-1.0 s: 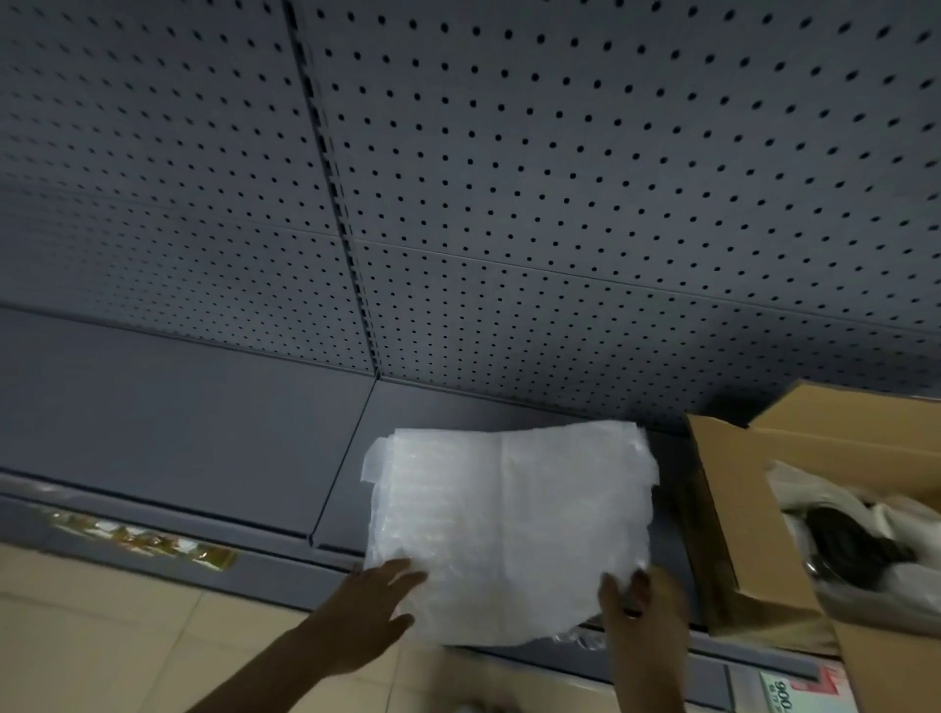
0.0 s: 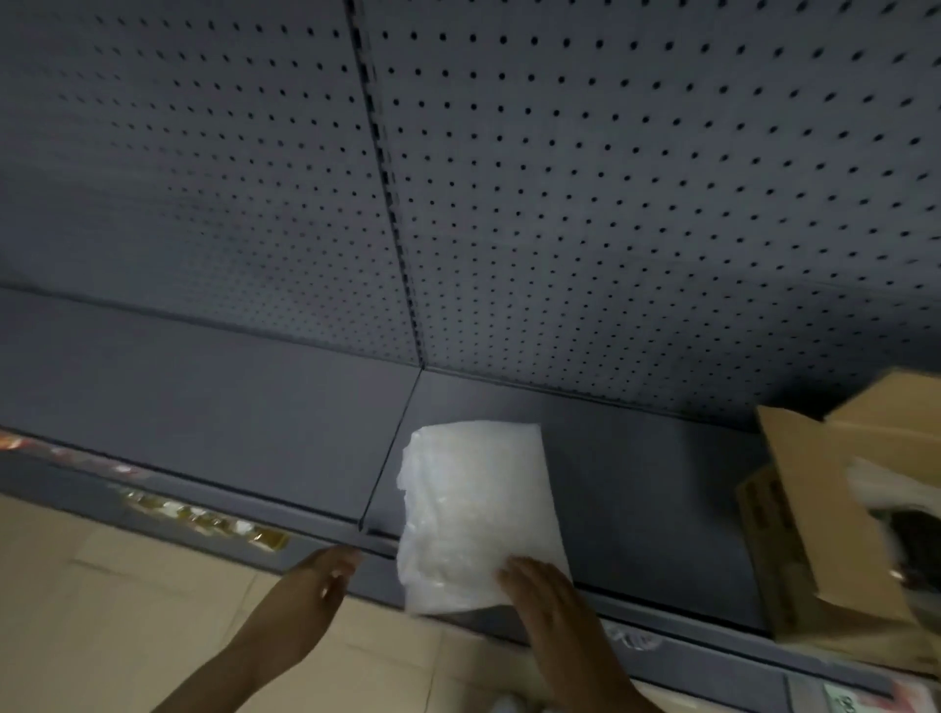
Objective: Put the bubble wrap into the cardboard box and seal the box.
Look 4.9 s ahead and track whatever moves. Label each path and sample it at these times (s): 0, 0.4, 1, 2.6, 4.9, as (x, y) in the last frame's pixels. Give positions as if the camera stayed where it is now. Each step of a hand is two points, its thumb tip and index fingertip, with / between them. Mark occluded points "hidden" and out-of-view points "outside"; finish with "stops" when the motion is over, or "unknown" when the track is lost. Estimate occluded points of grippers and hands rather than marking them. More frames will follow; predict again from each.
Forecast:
white bubble wrap: (479, 515) (622, 444) outside (907, 549) (896, 489)
left hand: (329, 581)/(359, 567) (429, 424)/(428, 435) outside (882, 596)/(913, 472) unknown
right hand: (538, 592)/(502, 558) (929, 634)/outside outside outside unknown

